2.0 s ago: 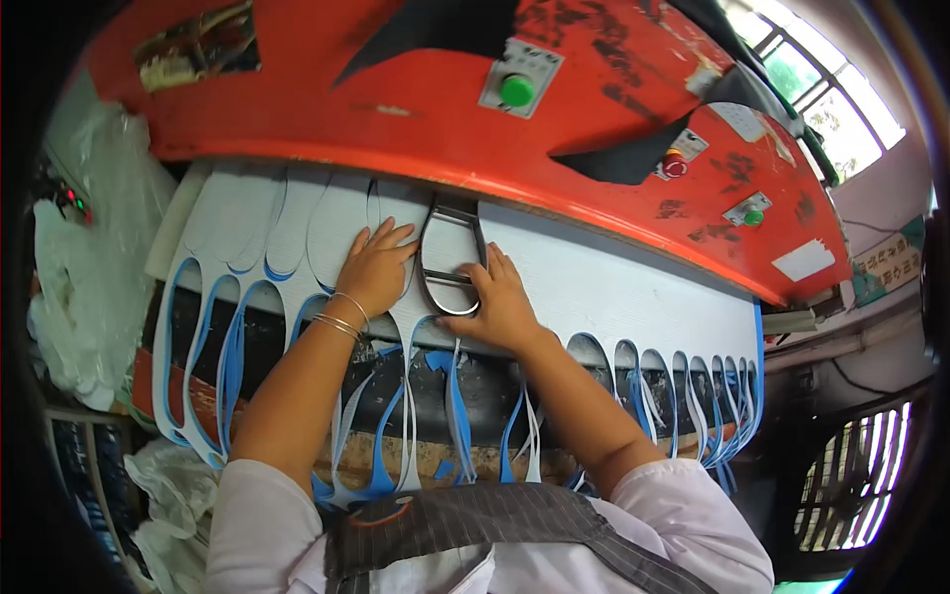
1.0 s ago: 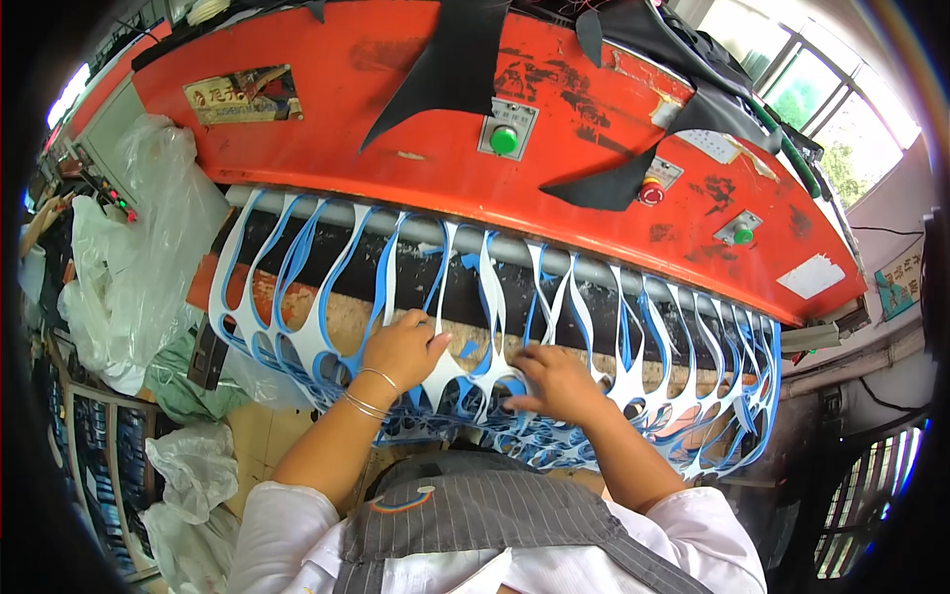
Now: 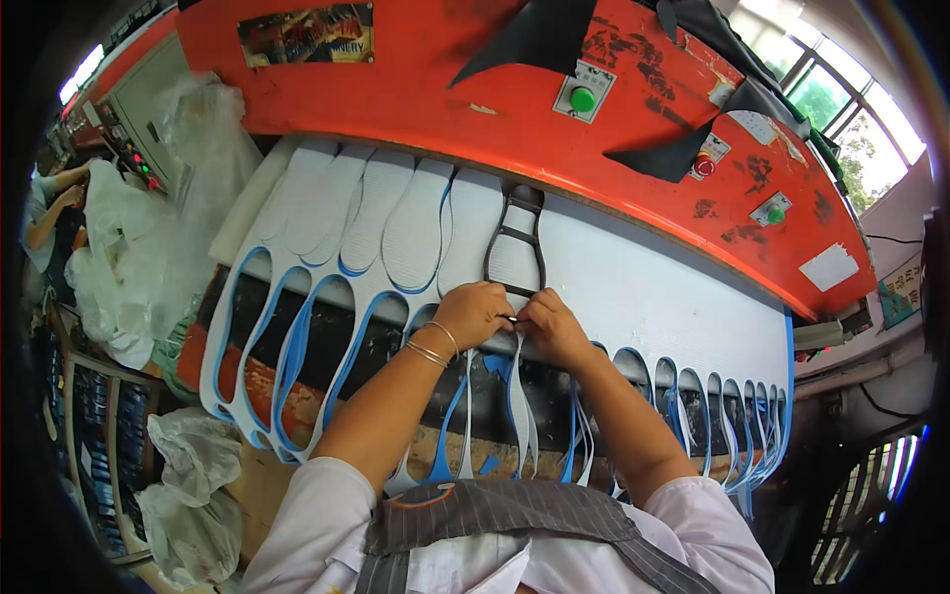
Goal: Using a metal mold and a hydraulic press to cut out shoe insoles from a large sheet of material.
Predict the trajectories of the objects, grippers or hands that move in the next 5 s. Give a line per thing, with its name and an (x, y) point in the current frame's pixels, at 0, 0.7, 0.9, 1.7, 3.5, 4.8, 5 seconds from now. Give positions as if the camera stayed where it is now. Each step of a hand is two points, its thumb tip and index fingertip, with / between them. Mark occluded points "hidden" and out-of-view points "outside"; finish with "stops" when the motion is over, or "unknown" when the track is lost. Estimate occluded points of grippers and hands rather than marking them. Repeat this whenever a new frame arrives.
sole-shaped metal cutting mold: (517, 245) (517, 236) (518, 241) (599, 240) (619, 260) (582, 282) (562, 276)
large white and blue foam sheet: (497, 297) (518, 323) (518, 323) (518, 323) (518, 323) (513, 309) (503, 295)
left hand: (509, 326)/(506, 318) (519, 302)/(512, 296) (506, 321)/(500, 313) (522, 274)/(504, 255) (624, 145)/(592, 157) (562, 348)/(558, 336) (552, 350)/(545, 342)
right hand: (519, 327)/(522, 318) (521, 262)/(484, 222) (517, 266)/(482, 227) (613, 216)/(615, 209) (818, 221)/(839, 234) (577, 345)/(576, 327) (557, 350)/(559, 342)

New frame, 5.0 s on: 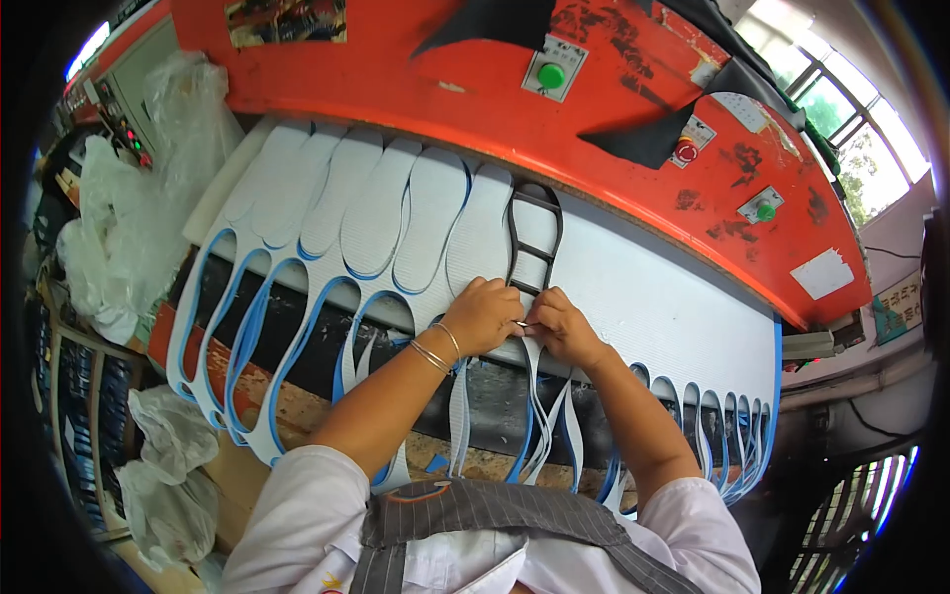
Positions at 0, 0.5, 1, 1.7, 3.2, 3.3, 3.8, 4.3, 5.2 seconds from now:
sole-shaped metal cutting mold: (531, 249) (532, 246) (553, 227) (601, 279) (586, 237) (586, 237) (586, 237) (586, 237) (575, 255)
large white and blue foam sheet: (482, 290) (499, 314) (499, 314) (499, 314) (499, 314) (499, 314) (503, 300) (518, 294) (509, 320)
left hand: (523, 332)/(515, 323) (524, 326)/(519, 318) (530, 306)/(504, 256) (529, 240)/(538, 217) (568, 92)/(538, 112) (570, 183)/(542, 207) (555, 360)/(522, 373) (572, 310)/(558, 304) (562, 331)/(556, 320)
right hand: (529, 334)/(530, 324) (531, 256)/(507, 237) (555, 226)/(556, 217) (592, 369)/(612, 313) (790, 204)/(813, 213) (749, 240)/(776, 229) (591, 401)/(597, 383) (614, 414)/(597, 361) (574, 333)/(575, 327)

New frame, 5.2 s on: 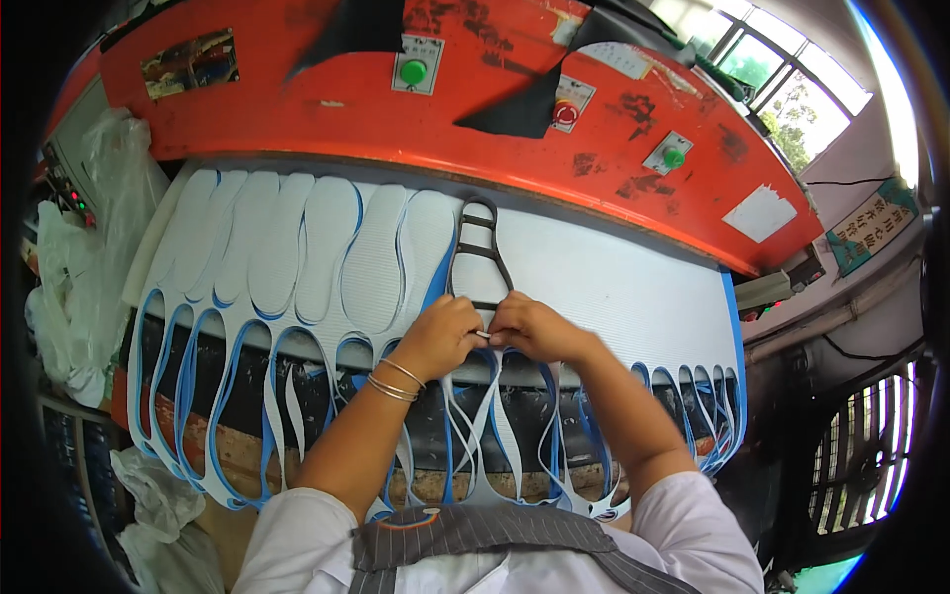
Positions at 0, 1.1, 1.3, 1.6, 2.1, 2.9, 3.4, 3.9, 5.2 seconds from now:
sole-shaped metal cutting mold: (479, 264) (566, 283) (566, 293) (532, 274) (518, 275) (521, 252) (521, 252) (521, 252) (550, 301)
large white and blue foam sheet: (438, 324) (438, 324) (438, 324) (438, 324) (460, 344) (542, 317) (483, 332) (446, 305) (420, 345)
left hand: (482, 343)/(475, 334) (497, 265)/(490, 248) (462, 242)/(465, 219) unknown
right hand: (495, 344)/(496, 337) (583, 260)/(589, 253) (577, 360)/(583, 297) (527, 354)/(540, 303) (509, 350)/(525, 300) (709, 155)/(742, 147) (567, 435)/(572, 372) (587, 431)/(572, 395) (552, 322)/(533, 309)

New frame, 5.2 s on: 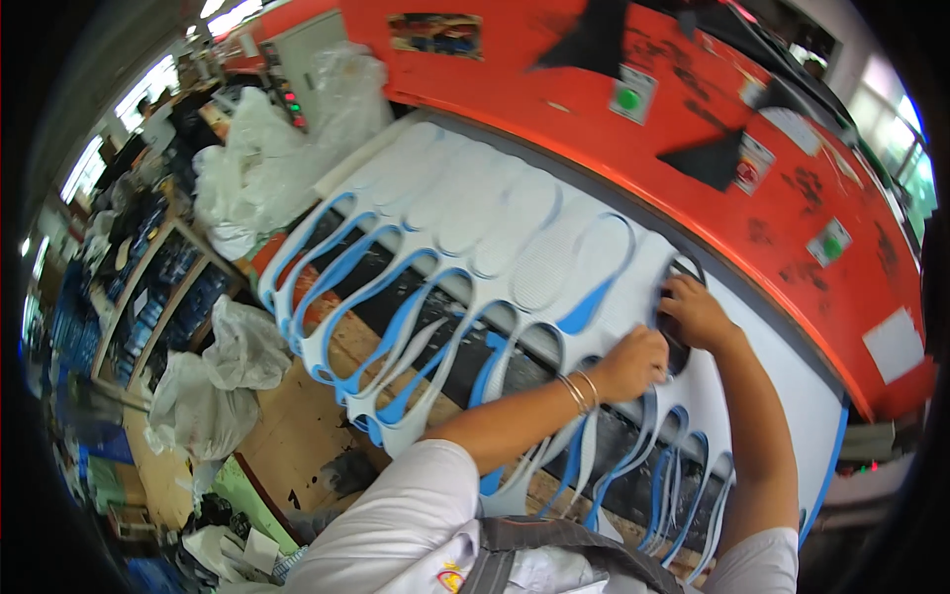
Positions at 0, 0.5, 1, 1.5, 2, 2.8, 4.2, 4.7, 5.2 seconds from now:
sole-shaped metal cutting mold: (678, 315) (742, 254) (717, 353) (690, 328) (687, 340) hidden (691, 328) (698, 323) (773, 292)
large white and blue foam sheet: (534, 312) (534, 312) (534, 312) (534, 312) (582, 361) (590, 358) stops
left hand: (660, 381)/(653, 375) (656, 351)/(630, 331) (656, 292)/(668, 274) (649, 341)/(663, 320) (649, 337)/(663, 315) (672, 382)/(663, 383) (660, 390)/(661, 381) (676, 371)/(676, 368) (674, 366)/(670, 332)
right hand: (673, 329)/(662, 309) (770, 264)/(768, 258) (698, 416)/(725, 369) (660, 397)/(686, 369) (664, 397)/(692, 360) (687, 451)/(698, 433) (673, 400)/(674, 394) (680, 317)/(674, 301) (794, 293)/(803, 285)

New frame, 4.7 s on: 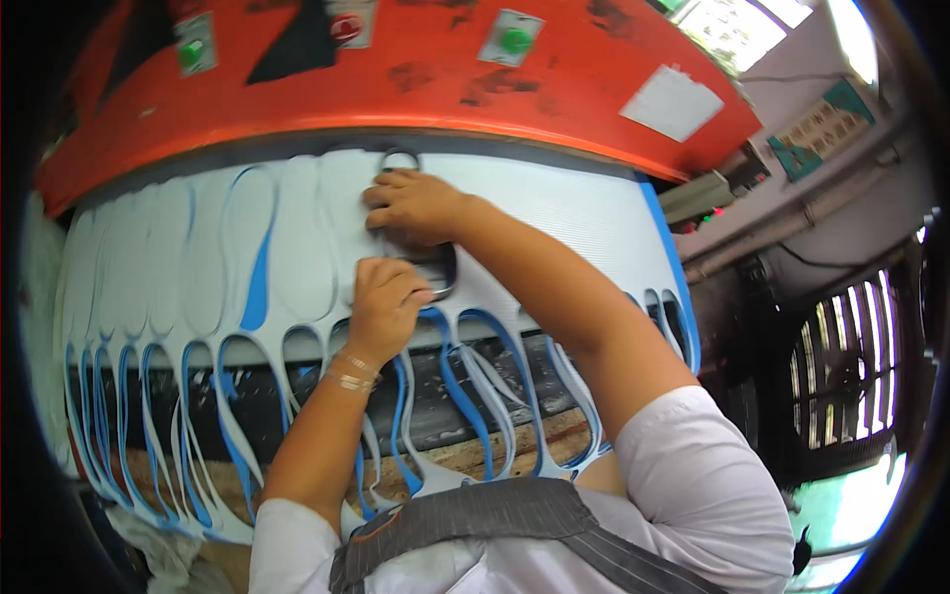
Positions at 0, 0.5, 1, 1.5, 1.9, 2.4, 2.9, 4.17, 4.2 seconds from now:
sole-shaped metal cutting mold: (413, 226) (483, 130) (570, 255) (483, 233) (466, 235) (474, 247) (499, 198) (487, 225) (482, 227)
large white and blue foam sheet: (371, 309) (371, 309) (371, 309) (371, 309) (394, 313) (404, 329) (439, 308) (412, 313) (404, 313)
left hand: (425, 294)/(422, 293) (425, 286)/(393, 258) (409, 210)/(406, 183) (415, 216)/(416, 188) (414, 210)/(414, 184) (422, 240)/(418, 218) (124, 119)/(130, 149) (501, 312)/(489, 292) (498, 317)/(486, 293)
right hand: (392, 234)/(371, 224) (510, 113)/(516, 97) (588, 331)/(576, 266) (498, 323)/(494, 268) (482, 322)/(482, 268) (499, 335)/(492, 258) (536, 83)/(554, 71) (518, 303)/(515, 293) (509, 304)/(505, 294)

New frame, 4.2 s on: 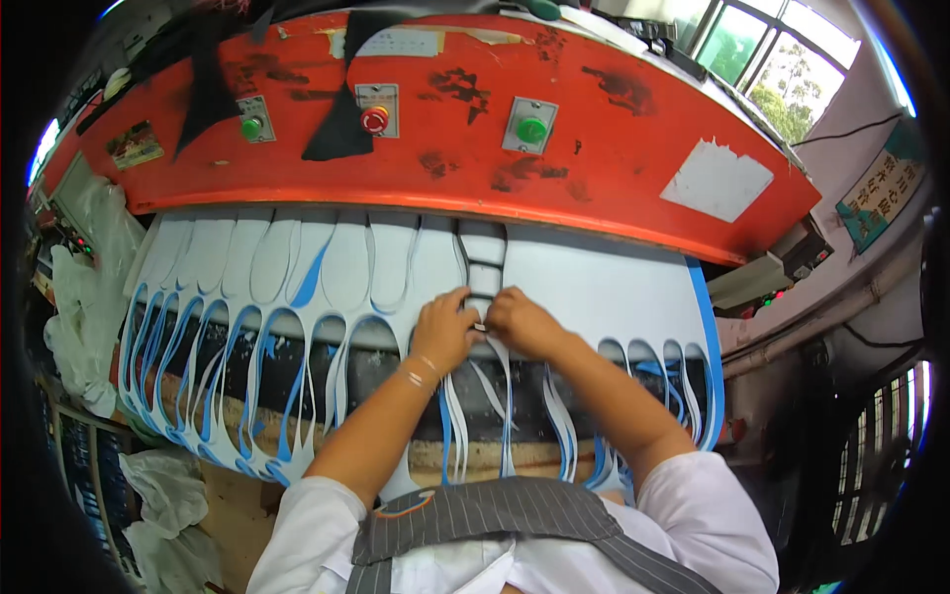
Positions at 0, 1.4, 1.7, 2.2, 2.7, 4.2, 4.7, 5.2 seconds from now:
sole-shaped metal cutting mold: (482, 270) (574, 244) (562, 288) (521, 275) (522, 279) hidden (585, 245) (574, 183)
large white and blue foam sheet: (416, 321) (462, 329) (462, 329) (445, 334) (434, 328) (472, 393) (564, 301) (579, 226)
left hand: (481, 341)/(475, 321) (492, 292)/(474, 278) (478, 260)/(482, 238) (487, 310)/(491, 284) (490, 306)/(494, 287) (536, 432)/(520, 433) (555, 382)/(539, 380) (549, 241)/(546, 235)
right hand: (490, 334)/(489, 325) (574, 216)/(581, 206) (571, 306)/(585, 268) (533, 344)/(537, 306) (529, 343)/(542, 308) (559, 471)/(567, 415) (582, 376)/(579, 356) (556, 248)/(564, 246)

